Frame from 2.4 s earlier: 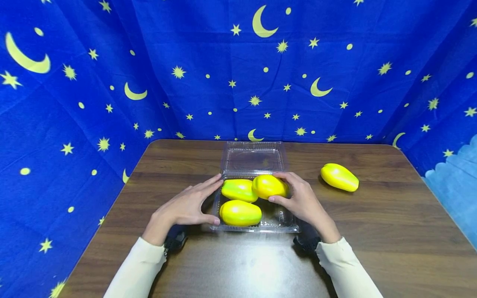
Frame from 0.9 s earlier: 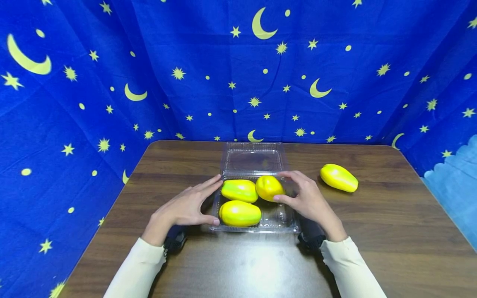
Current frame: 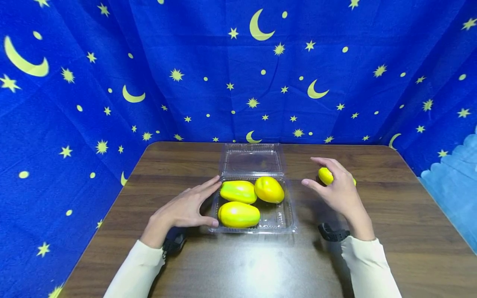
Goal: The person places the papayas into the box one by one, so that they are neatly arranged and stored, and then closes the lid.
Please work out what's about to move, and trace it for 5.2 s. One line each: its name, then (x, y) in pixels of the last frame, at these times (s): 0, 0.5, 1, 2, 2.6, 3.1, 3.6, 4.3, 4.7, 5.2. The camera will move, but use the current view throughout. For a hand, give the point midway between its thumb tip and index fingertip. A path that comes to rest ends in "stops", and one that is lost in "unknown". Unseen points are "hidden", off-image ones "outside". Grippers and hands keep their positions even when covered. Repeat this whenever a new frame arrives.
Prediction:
yellow papaya: (335, 178) (335, 178) (336, 176) (338, 177) (337, 178) (337, 177) (336, 175) (341, 165) (332, 163) (315, 167)
right hand: (306, 170) (319, 170) (329, 172) (336, 175) (337, 175) (338, 174) (336, 172) (339, 163) (333, 161) (316, 165)

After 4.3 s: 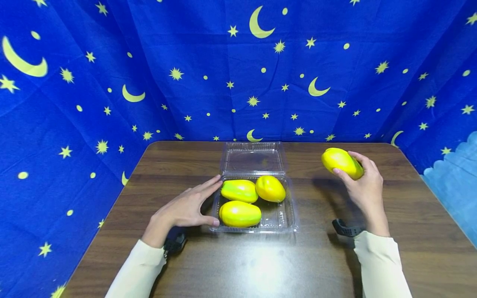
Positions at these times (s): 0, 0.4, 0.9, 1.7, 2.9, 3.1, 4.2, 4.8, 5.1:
yellow papaya: (342, 164) (334, 161) (316, 166) (283, 185) (272, 208) stops
right hand: (341, 161) (334, 159) (317, 163) (284, 185) (270, 209) (270, 209) (272, 209) (279, 194) (285, 181)

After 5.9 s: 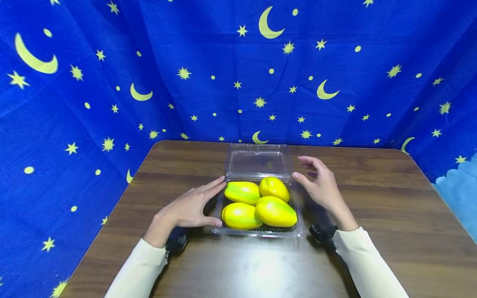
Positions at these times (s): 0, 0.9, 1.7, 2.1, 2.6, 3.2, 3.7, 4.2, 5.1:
right hand: (295, 167) (287, 171) (285, 173) (286, 171) (286, 171) (286, 172) (289, 170) (292, 173) (297, 175)

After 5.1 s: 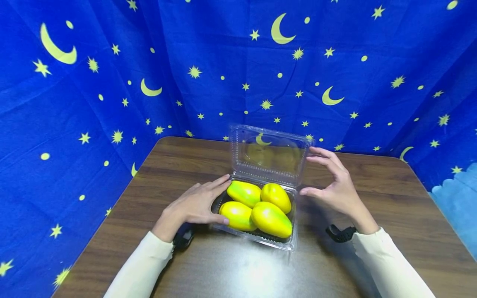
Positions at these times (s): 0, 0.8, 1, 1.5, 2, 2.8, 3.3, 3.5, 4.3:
clear plastic clamshell box: (262, 190) (263, 190) (263, 192) (263, 194) (261, 199) (258, 204) stops
right hand: (304, 176) (307, 178) (311, 180) (307, 191) (303, 204) (304, 220) (303, 229) (303, 225) (300, 225)

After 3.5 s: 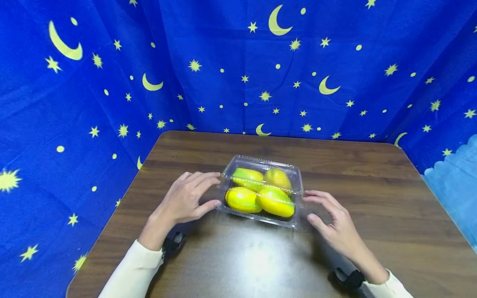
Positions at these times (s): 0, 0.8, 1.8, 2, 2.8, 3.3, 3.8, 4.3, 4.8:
left hand: (219, 192) (220, 200) (221, 202) (222, 202) (221, 203) (221, 204) (222, 203) stops

